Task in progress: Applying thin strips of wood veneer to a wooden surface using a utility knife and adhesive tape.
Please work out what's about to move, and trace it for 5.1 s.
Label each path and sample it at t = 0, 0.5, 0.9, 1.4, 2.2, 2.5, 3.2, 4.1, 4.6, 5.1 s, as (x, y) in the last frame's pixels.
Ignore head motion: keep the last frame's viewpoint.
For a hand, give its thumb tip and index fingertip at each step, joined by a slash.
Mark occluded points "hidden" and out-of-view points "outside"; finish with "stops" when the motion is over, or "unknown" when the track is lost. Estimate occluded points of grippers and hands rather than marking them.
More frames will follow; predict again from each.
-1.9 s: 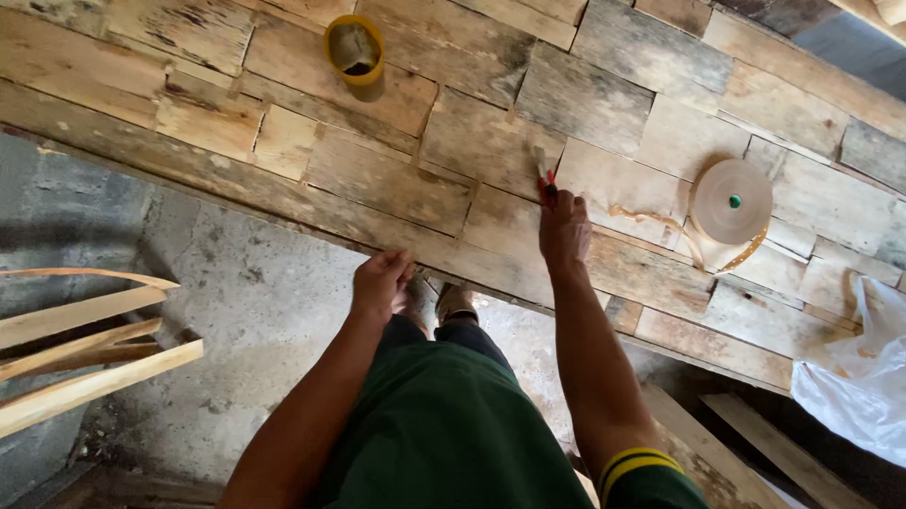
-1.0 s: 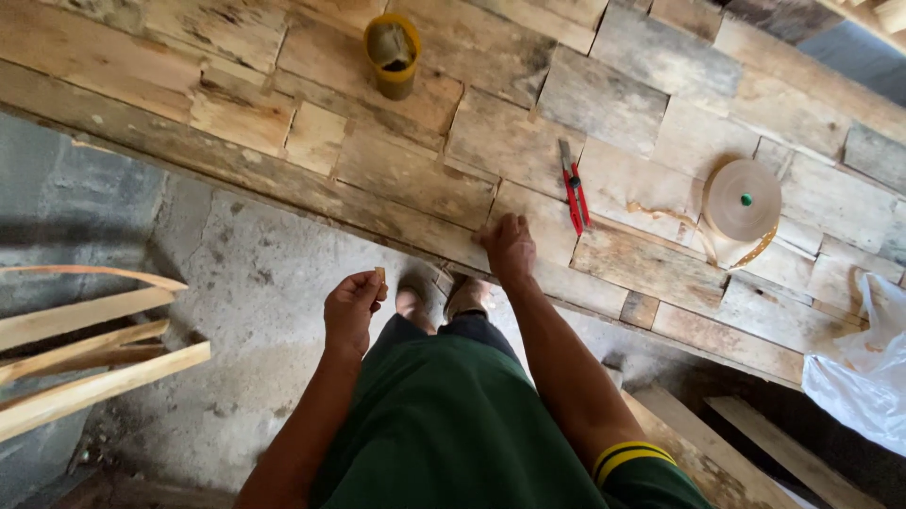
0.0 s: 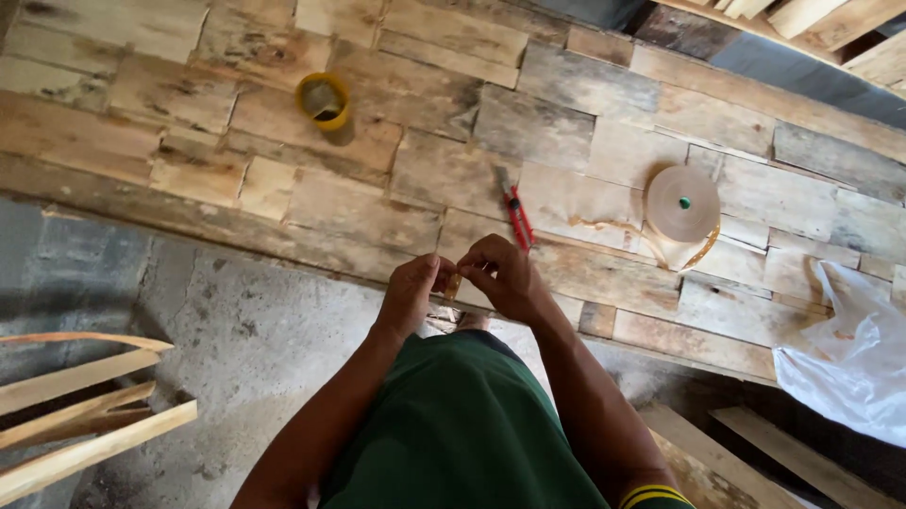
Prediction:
short strip of brown tape: (452, 281) (501, 252) (535, 184) (528, 155) (513, 80) (512, 85) (519, 108) (519, 102) (532, 59) (520, 53)
left hand: (431, 257)/(452, 272) (486, 228)/(490, 228) (469, 179)/(465, 163) (479, 111)/(466, 71) (479, 105)/(463, 67) (467, 95)/(461, 71) (482, 57)/(470, 50) (484, 61)/(473, 31) (499, 77)/(508, 51) (495, 70)/(506, 49)
right hand: (465, 273)/(465, 267) (517, 260)/(521, 254) (546, 186)/(551, 180) (540, 156)/(544, 154) (518, 77)/(519, 75) (522, 81)/(521, 79) (533, 108)/(532, 106) (532, 101)/(531, 101) (549, 47)/(547, 49) (534, 41)/(529, 43)

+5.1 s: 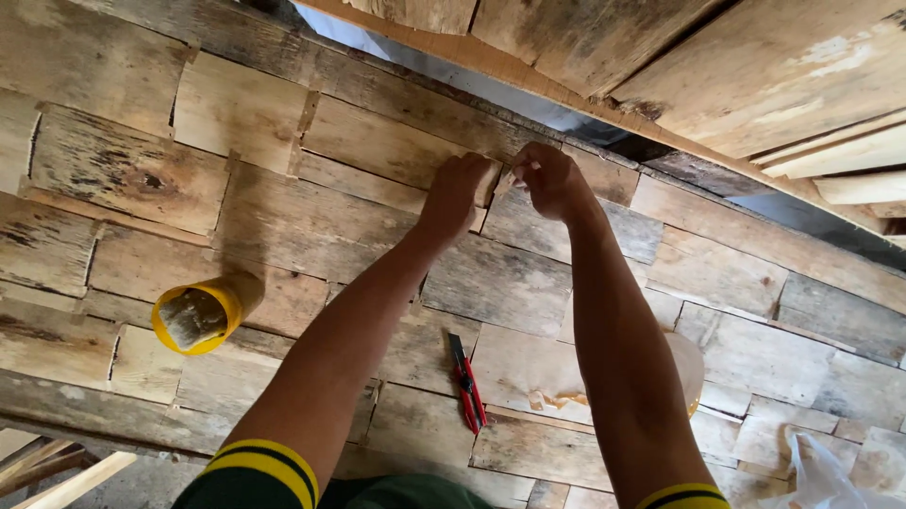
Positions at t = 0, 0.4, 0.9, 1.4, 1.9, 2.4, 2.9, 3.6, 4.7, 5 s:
short strip of brown tape: (505, 182) (503, 168) (498, 164) (497, 164) (493, 165) (495, 156) (492, 161) stops
left hand: (473, 187)/(490, 164) (504, 175)/(494, 170) (499, 168)/(483, 178) (488, 166)/(478, 168) (490, 166)/(481, 169) (490, 167)/(475, 168) (488, 165)/(478, 171) (493, 163)/(481, 173) (492, 172)/(478, 174) (484, 182)/(480, 173)
right hand: (525, 169)/(519, 172) (514, 158)/(512, 161) (509, 157)/(508, 160) (504, 164)/(506, 154) (493, 156)/(500, 151) (510, 135)/(527, 143) (506, 136)/(523, 137) (491, 161)/(527, 142) (460, 388)/(486, 353) (463, 382)/(470, 370)

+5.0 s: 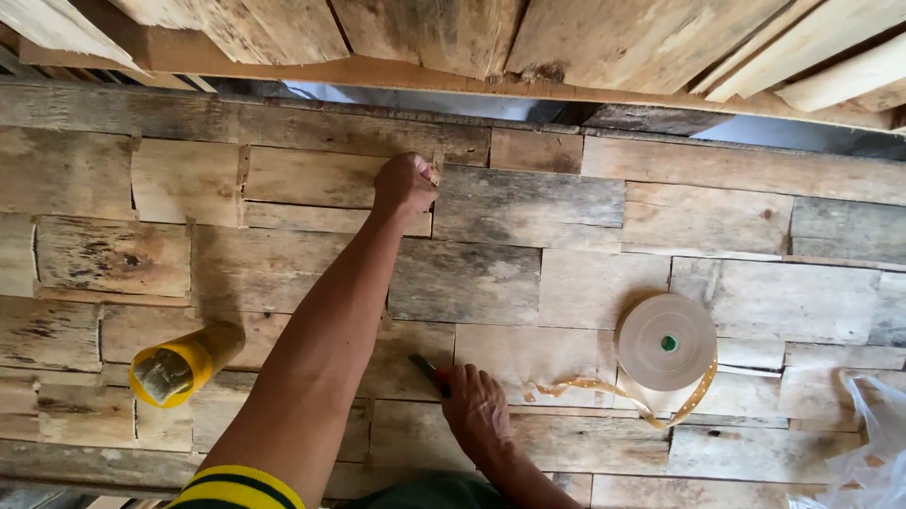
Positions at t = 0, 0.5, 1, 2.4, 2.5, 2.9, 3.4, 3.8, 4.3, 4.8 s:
red utility knife: (440, 380) (498, 229) (466, 178) (504, 200) (520, 210) (530, 224) (551, 244) stops
short strip of brown tape: (436, 170) (435, 167) (428, 170) (412, 170) (419, 167) (390, 156) (384, 158) (381, 153) (391, 150) (413, 208)
left hand: (430, 185)/(425, 178) (432, 173)/(424, 177) (431, 175)/(421, 183) (423, 170)/(422, 173) (418, 162)/(420, 171) (388, 163)/(392, 155) (378, 167)/(377, 151) (381, 165)/(378, 147) (388, 155)/(393, 147) (378, 202)/(410, 201)
right hand: (442, 386)/(447, 372) (492, 222)/(501, 245) (471, 182)/(471, 170) (497, 207)/(494, 193) (519, 220)/(520, 207) (520, 234)/(538, 205) (417, 157)/(454, 137) (429, 165)/(461, 137) (441, 168)/(443, 141) (432, 204)/(426, 203)

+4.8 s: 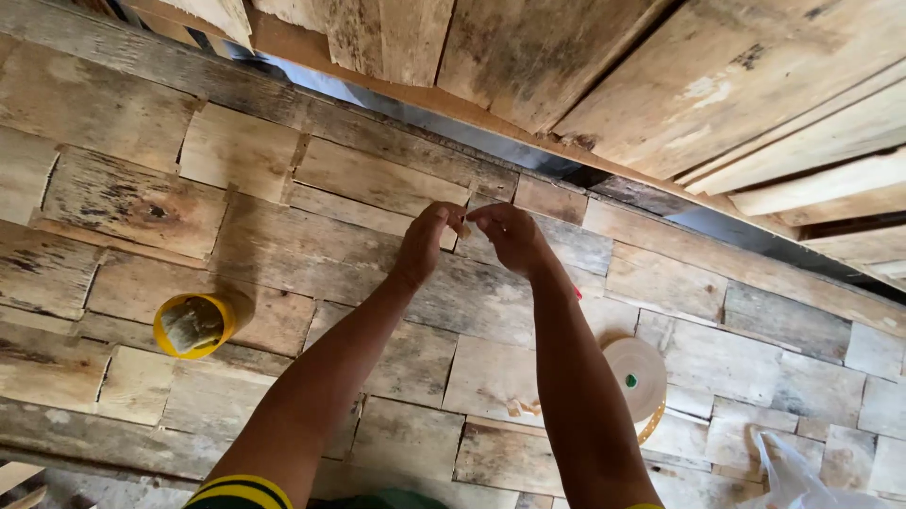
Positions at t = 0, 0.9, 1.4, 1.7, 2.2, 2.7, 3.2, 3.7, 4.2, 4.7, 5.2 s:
short strip of brown tape: (464, 221) (484, 278) (463, 252) (462, 247) (451, 251) stops
left hand: (441, 208)/(462, 214) (415, 260)/(416, 231) (427, 262)/(422, 228) (421, 264)/(427, 233) stops
right hand: (481, 221)/(473, 220) (486, 273)/(489, 273) (470, 253)/(468, 245) (470, 249)/(469, 242) (457, 255)/(454, 256) (460, 248)/(456, 246) (453, 258)/(455, 249) (457, 252)/(458, 250) (457, 254)/(459, 251) (451, 258)/(454, 251) (447, 252)/(454, 248)

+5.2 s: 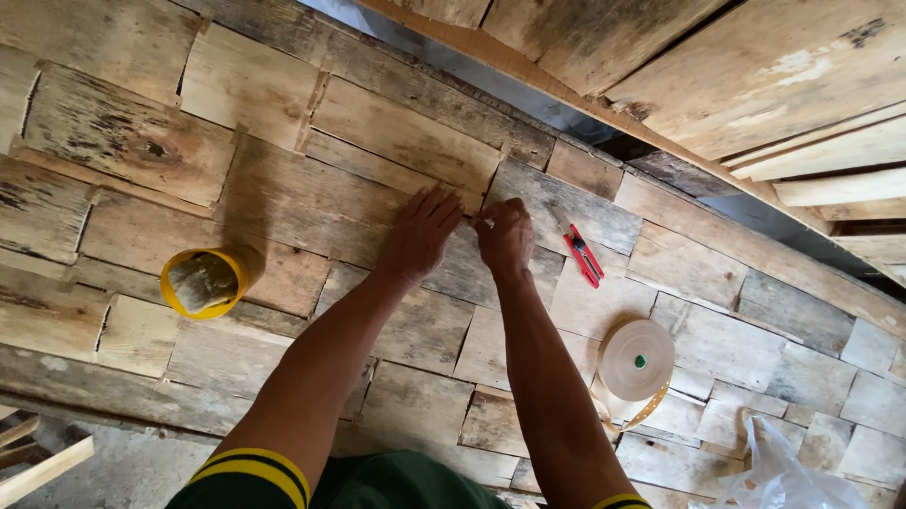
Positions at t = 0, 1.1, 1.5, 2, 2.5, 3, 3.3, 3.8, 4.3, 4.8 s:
left hand: (446, 228)/(459, 203) (446, 228)/(459, 201) (445, 224)/(458, 198) (446, 217)/(452, 178) (443, 219)/(447, 186) (447, 227)/(465, 194) (465, 246)/(478, 211) (465, 241)/(468, 202) (517, 214)/(516, 152) (514, 219)/(515, 148)
right hand: (473, 221)/(481, 218) (480, 213)/(492, 212) (481, 204)/(495, 210) (504, 159)/(484, 172) (515, 179)/(510, 189) (468, 249)/(491, 229) (485, 279)/(510, 250) (489, 274)/(508, 250) stops

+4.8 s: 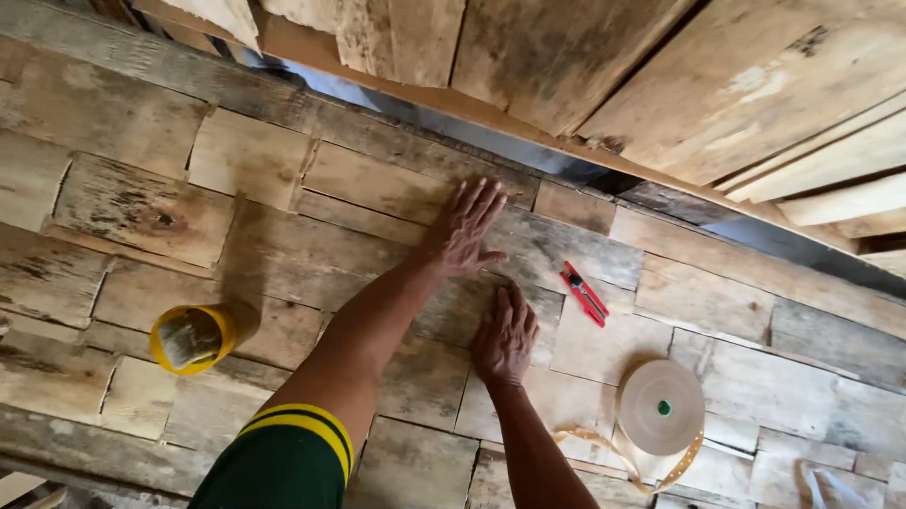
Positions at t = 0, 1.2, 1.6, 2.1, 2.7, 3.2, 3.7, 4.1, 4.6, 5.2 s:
red utility knife: (582, 290) (582, 290) (582, 290) (582, 290) (582, 290) (582, 290) (582, 290) (582, 290) (585, 262) (597, 235)
left hand: (508, 261)/(502, 192) (509, 258)/(486, 188) (509, 246)/(490, 184) (488, 302)/(465, 239) (513, 254)/(523, 221) (539, 241)/(542, 202) (542, 244)/(539, 202) (537, 242)/(544, 207) (541, 242)/(545, 197) (545, 246)/(540, 194)
right hand: (486, 313)/(501, 287) (485, 312)/(500, 287) (485, 310)/(500, 285) (484, 311)/(497, 286) (545, 294)/(559, 273) (578, 225)/(609, 208) (572, 218)/(606, 209) (583, 232)/(623, 212) (580, 273)/(584, 270) (609, 241)/(601, 234)

